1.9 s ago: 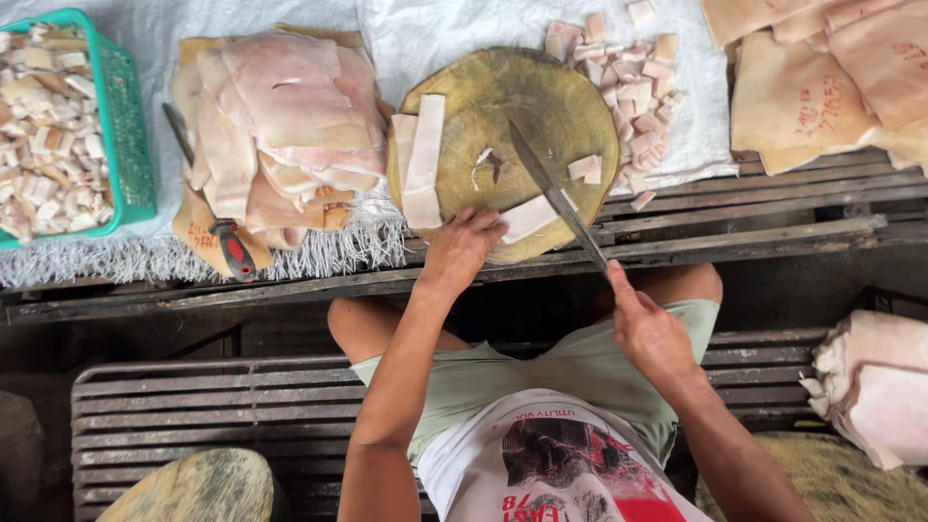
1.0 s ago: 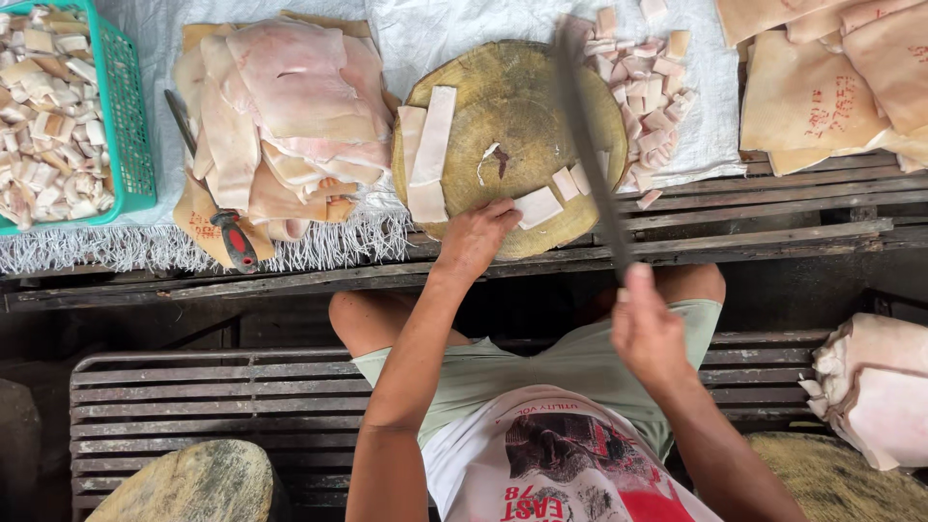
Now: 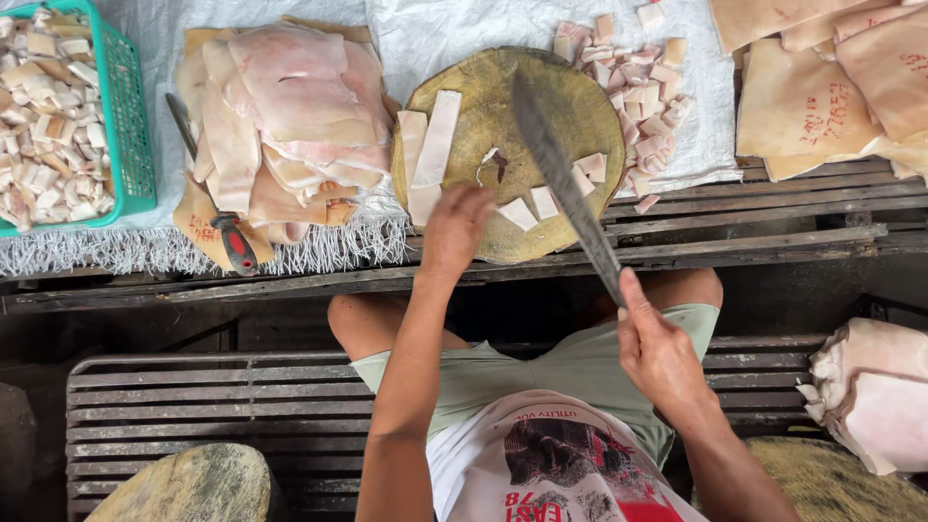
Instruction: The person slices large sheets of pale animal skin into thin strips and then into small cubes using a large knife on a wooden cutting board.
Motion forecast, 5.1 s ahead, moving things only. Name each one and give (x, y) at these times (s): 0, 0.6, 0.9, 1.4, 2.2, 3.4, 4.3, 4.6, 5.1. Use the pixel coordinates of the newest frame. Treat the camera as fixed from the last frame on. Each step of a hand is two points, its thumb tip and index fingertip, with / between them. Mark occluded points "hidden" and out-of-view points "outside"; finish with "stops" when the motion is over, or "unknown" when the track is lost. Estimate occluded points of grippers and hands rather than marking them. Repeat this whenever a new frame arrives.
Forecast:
large machete-style knife: (571, 200) (637, 140) (632, 179) (641, 155) (595, 180) (641, 171) (583, 191) (537, 218) (529, 224)
pale skin strip: (438, 141) (445, 136) (518, 176) (536, 214) (538, 218) (524, 220) (517, 219) (517, 217) (509, 219)
left hand: (489, 209)/(489, 194) (452, 167)/(430, 137) (513, 206)/(497, 154) (506, 243)/(516, 195) (509, 244)/(514, 204) (515, 238)/(512, 205) (516, 237)/(508, 208) (517, 235)/(507, 209) (508, 242)/(491, 210)
right hand: (625, 322)/(633, 271) (660, 237)/(665, 187) (643, 265)/(659, 219) (663, 295)/(690, 254) (641, 299)/(652, 253) (652, 319)/(681, 276) (632, 309)/(639, 263) (601, 323)/(604, 273) (591, 322)/(589, 274)

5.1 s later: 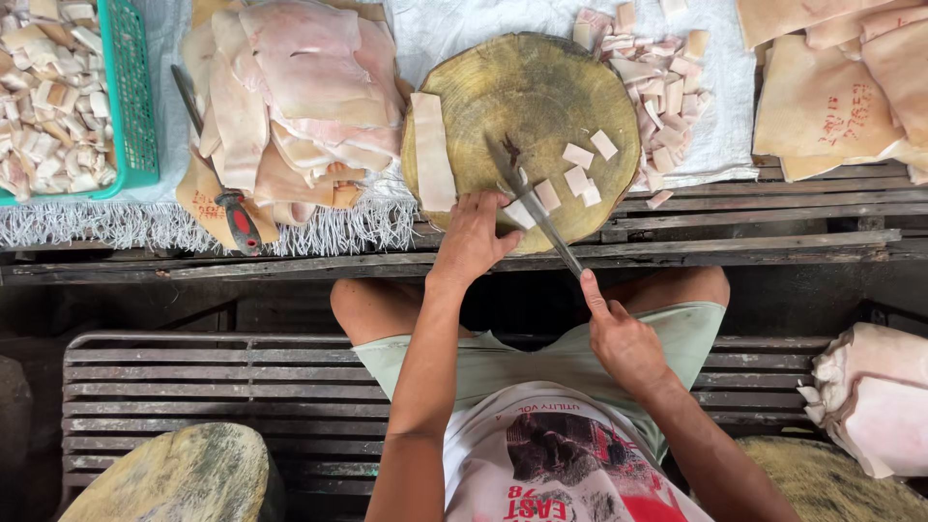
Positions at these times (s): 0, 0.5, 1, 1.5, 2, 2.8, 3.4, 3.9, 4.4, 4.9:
large machete-style knife: (539, 218) (545, 245) (655, 142) (644, 180) (670, 159) (608, 187) (639, 159) (619, 168) (606, 169) (571, 195)
long pale skin strip: (432, 152) (432, 151) (440, 145) (551, 205) (550, 208) (535, 212) (531, 211) (529, 214) stops
left hand: (517, 235)/(501, 202) (452, 191)/(431, 170) (461, 170)/(435, 147) (500, 224)/(522, 206) (499, 244)/(507, 222) (497, 240)/(506, 223) (500, 235)/(506, 221) (505, 232)/(512, 219) (511, 245)/(516, 223) (511, 244)/(517, 235)
right hand: (598, 318)/(598, 270) (622, 330)/(611, 283) (672, 246)/(688, 203) (655, 288)/(677, 244) (665, 296)/(701, 257) (652, 302)/(659, 253) (666, 299)/(687, 252) (655, 299)/(672, 251) (650, 306)/(663, 254) (625, 313)/(628, 261)

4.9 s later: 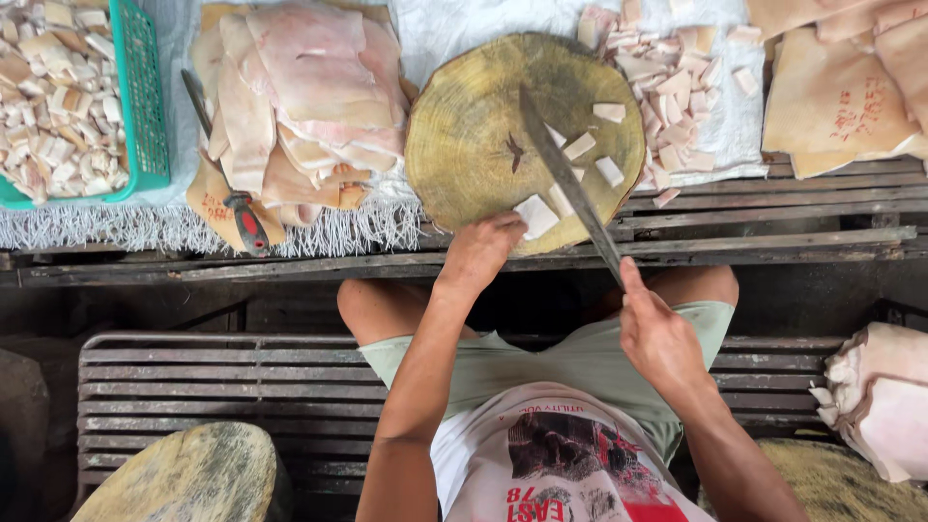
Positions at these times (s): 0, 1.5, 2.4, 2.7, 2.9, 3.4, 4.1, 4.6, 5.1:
large machete-style knife: (574, 191) (566, 185) (609, 98) (490, 109) (431, 106) (429, 88) (550, 158) (553, 176) (551, 173)
skin sheet with pink meat patches: (319, 73) (319, 73) (319, 73) (319, 73) (319, 73) (319, 57) (494, 162) (526, 164) (520, 165)
left hand: (514, 241)/(520, 232) (490, 217)/(487, 214) (530, 127)/(528, 111) (405, 102)/(402, 86) (331, 95)/(306, 72) (339, 57)/(318, 50) (473, 231)/(496, 211) (499, 196)/(421, 173) (486, 197)/(476, 180)
right hand: (628, 311)/(631, 258) (634, 275)/(626, 231) (637, 185)/(643, 136) (527, 177)/(521, 128) (473, 170)/(464, 123) (465, 162)/(467, 114) (596, 253)/(601, 204) (602, 273)/(601, 230) (608, 271)/(606, 228)

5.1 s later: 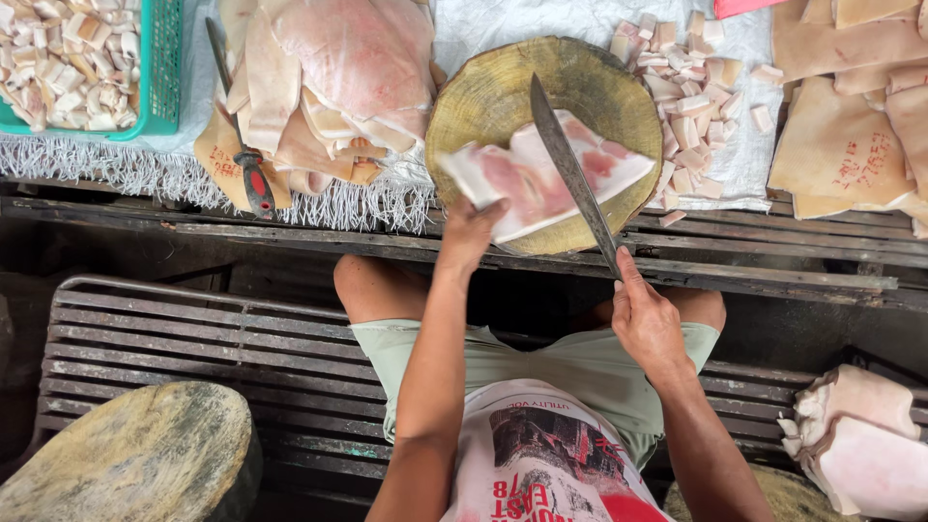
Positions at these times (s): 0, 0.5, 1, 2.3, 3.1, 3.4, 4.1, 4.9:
large machete-style knife: (577, 186) (539, 192) (543, 195) (561, 182) (564, 195) (550, 177) (582, 158) (570, 174)
skin sheet with pink meat patches: (545, 174) (529, 189) (535, 195) (575, 188) (581, 193) (579, 194) (603, 180) (524, 186)
left hand: (507, 201)/(498, 183) (492, 216)/(473, 195) (496, 217)/(473, 180) (552, 207)/(545, 190) (563, 219)/(548, 181) (557, 208)/(537, 175) (561, 212)/(568, 171) (524, 214)/(511, 212)
right hand: (620, 290)/(624, 247) (593, 290)/(593, 248) (595, 296)/(596, 248) (598, 285)/(606, 236) (595, 294)/(602, 244) (587, 281)/(593, 235) (623, 255)/(623, 206) (608, 284)/(616, 236)

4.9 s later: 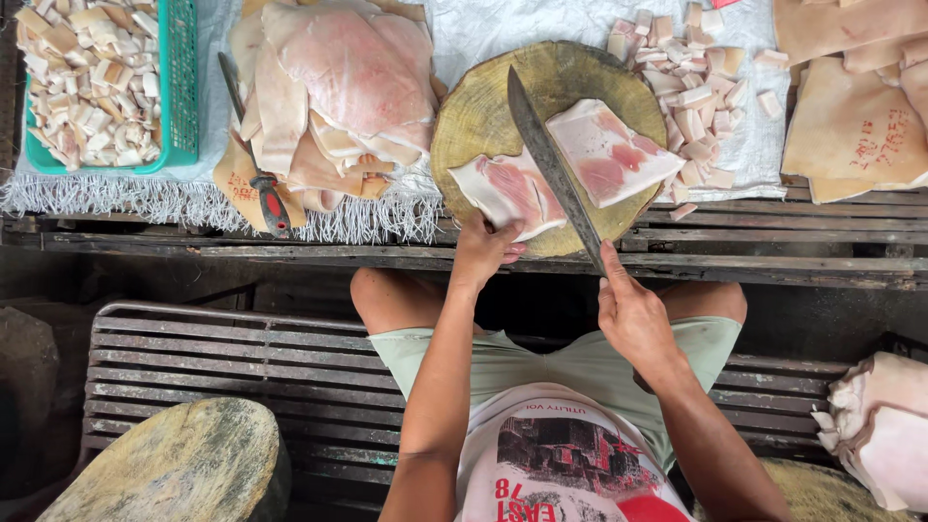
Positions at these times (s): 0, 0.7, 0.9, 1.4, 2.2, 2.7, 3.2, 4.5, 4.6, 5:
large machete-style knife: (560, 180) (528, 193) (564, 164) (548, 200) (588, 168) (573, 224) (588, 211) (559, 203) stops
skin sheet with pink meat patches: (513, 194) (506, 202) (508, 201) (518, 202) (513, 203) (518, 215) (520, 211) (531, 206) stops
left hand: (519, 221)/(506, 220) (511, 226)/(501, 235) (511, 226)/(500, 233) (525, 224)/(501, 212) (515, 224)/(504, 211) (526, 228)/(511, 209) (530, 227)/(514, 204) (542, 224)/(510, 205) stops
right hand: (605, 287)/(609, 239) (587, 298)/(582, 251) (620, 297)/(633, 255) (597, 306)/(597, 256) (629, 301)/(644, 259) (623, 321)/(622, 274) (639, 323)/(650, 286) (602, 309)/(606, 261) stops

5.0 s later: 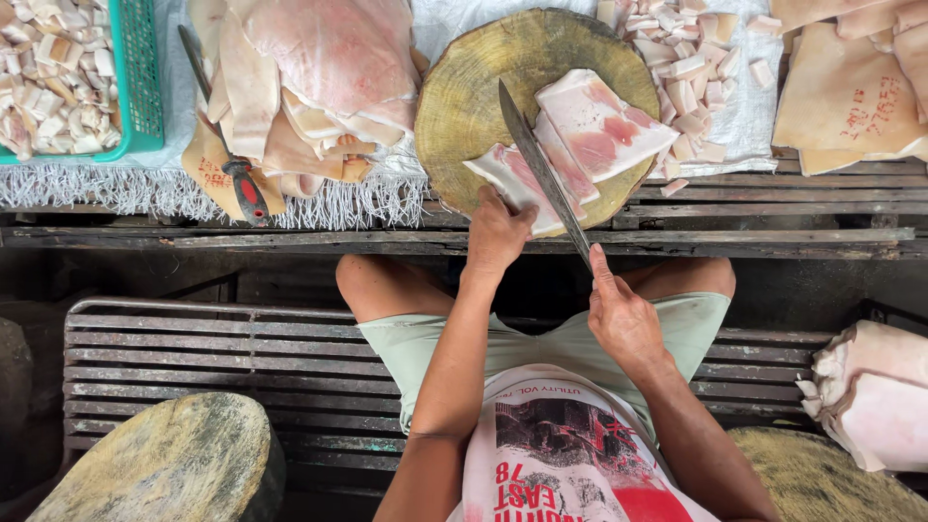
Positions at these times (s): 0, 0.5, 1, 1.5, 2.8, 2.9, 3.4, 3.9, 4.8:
large machete-style knife: (548, 180) (639, 140) (539, 175) (552, 174) (515, 176) (519, 174) (529, 181) (517, 148) (537, 157)
skin sheet with pink meat patches: (522, 186) (523, 185) (521, 179) (501, 188) (499, 184) (503, 183) (516, 194) (522, 177) (512, 197)
left hand: (533, 207)/(502, 203) (532, 208)/(499, 201) (531, 186)/(506, 178) (501, 197)/(493, 171) (518, 210)/(481, 181) (520, 211)/(491, 186) (495, 194)/(454, 162) (512, 165)/(499, 142) (502, 178)/(488, 173)
right hand: (596, 294)/(598, 246) (649, 292)/(678, 248) (592, 297)/(591, 245) (596, 279)/(600, 231) (571, 288)/(569, 237) (575, 286)/(573, 235) (585, 288)/(587, 237) (565, 249)/(568, 194) (590, 265)/(593, 216)

